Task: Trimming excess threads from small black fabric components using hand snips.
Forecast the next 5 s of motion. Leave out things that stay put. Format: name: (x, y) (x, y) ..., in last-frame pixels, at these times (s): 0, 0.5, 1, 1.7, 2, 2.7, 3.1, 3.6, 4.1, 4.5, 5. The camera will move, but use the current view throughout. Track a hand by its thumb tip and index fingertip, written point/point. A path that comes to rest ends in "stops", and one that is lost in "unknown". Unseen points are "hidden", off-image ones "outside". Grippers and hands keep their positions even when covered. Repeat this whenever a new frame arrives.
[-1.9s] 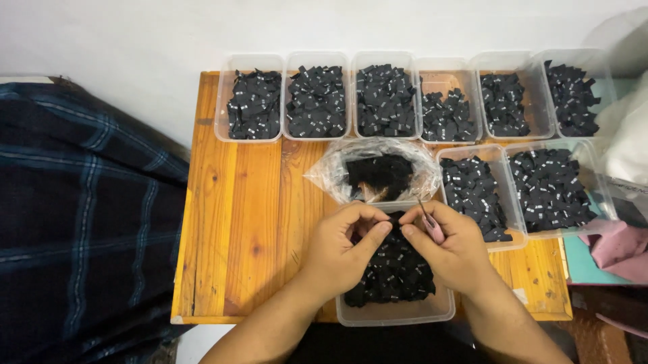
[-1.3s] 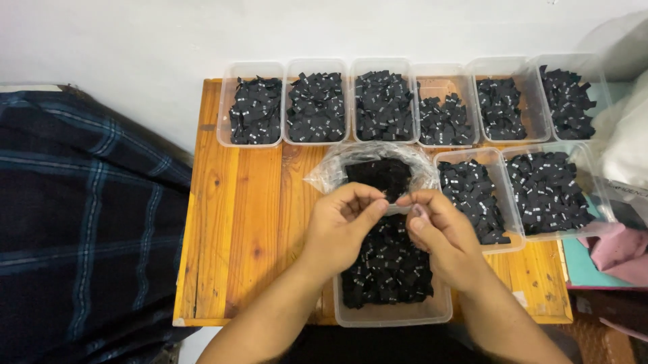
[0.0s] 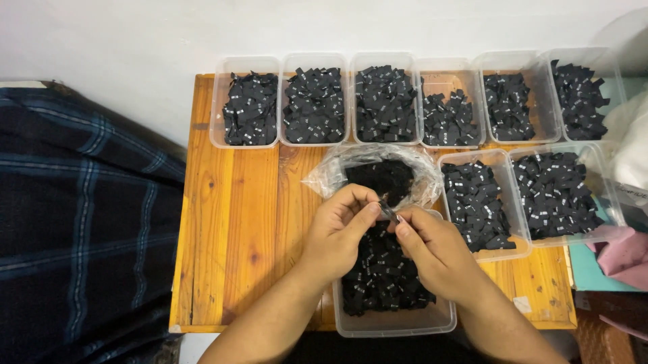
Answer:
pink-handled thread snips: (396, 219) (396, 219) (395, 219) (393, 218) (394, 218) (393, 218) (393, 218) (395, 217) (418, 229) (426, 219) (398, 216)
small black fabric label: (382, 204) (383, 206) (384, 207) (381, 207) (381, 206) (381, 207) (381, 207) (384, 207) (393, 216) (389, 210) (371, 200)
left hand: (378, 206)/(381, 210) (379, 206)/(381, 211) (377, 206)/(381, 211) (377, 207)/(381, 212) (376, 207)/(380, 213) (376, 206)/(379, 214) (377, 207)/(379, 213) (379, 209)/(382, 211) (390, 220)/(394, 214) (384, 214)/(388, 212) (367, 203)/(374, 209)
right hand: (401, 226)/(390, 233) (401, 225)/(394, 239) (400, 224)/(400, 246) (397, 224)/(401, 245) (397, 224)/(401, 246) (396, 223)/(403, 247) (395, 223)/(403, 245) (400, 220)/(397, 240) (399, 233)/(400, 215) (408, 223)/(402, 212) (405, 226)/(389, 224)

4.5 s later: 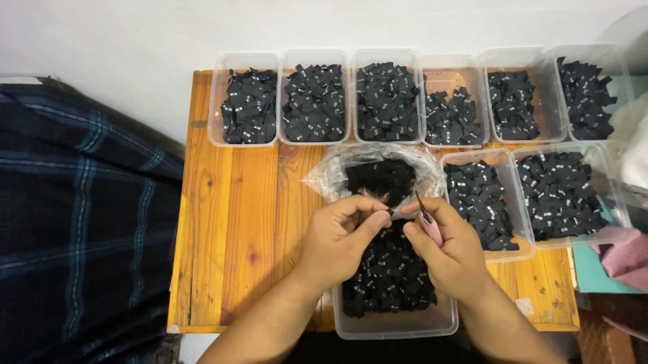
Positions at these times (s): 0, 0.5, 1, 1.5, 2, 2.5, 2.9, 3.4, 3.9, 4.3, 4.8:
pink-handled thread snips: (428, 220) (400, 218) stops
small black fabric label: (391, 211) (373, 201) stops
left hand: (385, 216)/(390, 214) (368, 204)/(375, 211) (368, 204)/(375, 209) (370, 204)/(377, 209) (372, 205)/(376, 207) stops
right hand: (410, 225)/(404, 213) (407, 228)/(391, 225) (397, 227)/(388, 225) (397, 227)/(388, 226) (399, 227)/(387, 224) (400, 226)/(388, 222) (398, 227)/(389, 226) (396, 228)/(389, 226) (398, 228)/(386, 226) (398, 228)/(387, 227) (400, 226)/(390, 231)

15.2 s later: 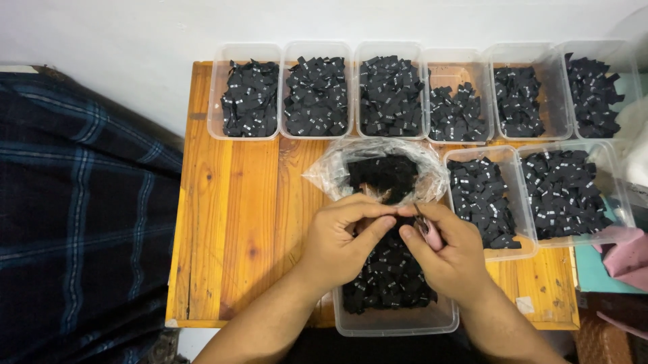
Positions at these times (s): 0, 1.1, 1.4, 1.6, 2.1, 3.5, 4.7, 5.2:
pink-handled thread snips: (426, 227) (429, 227) (429, 227) (428, 228) (430, 224) (400, 223) stops
small black fabric label: (398, 217) (400, 220) (400, 221) (399, 224) (386, 207) (378, 205) (381, 208) (378, 211)
left hand: (393, 220)/(402, 209) (393, 223)/(395, 217) (392, 223)/(397, 213) (396, 228)/(398, 217) (383, 212)/(385, 211) (374, 207)/(378, 209) (378, 209)/(381, 212) (375, 211)/(376, 217)
right hand: (406, 228)/(404, 210) (407, 227)/(405, 215) (407, 227)/(405, 215) (406, 227)/(403, 219) (409, 229)/(407, 218) (401, 227)/(391, 227) stops

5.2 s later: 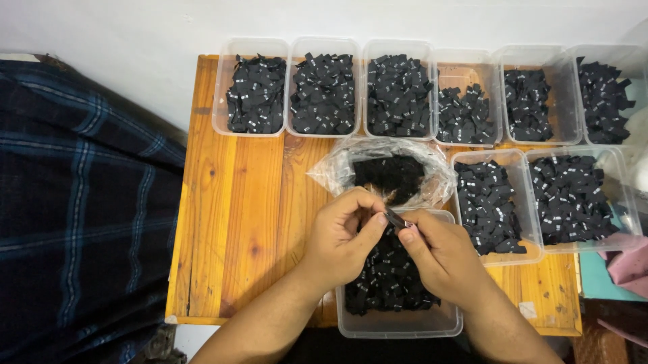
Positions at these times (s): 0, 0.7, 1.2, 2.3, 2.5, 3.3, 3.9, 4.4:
right hand: (404, 232)/(392, 228) (405, 232)/(402, 238) (405, 232)/(405, 242) (406, 232)/(396, 229) stops

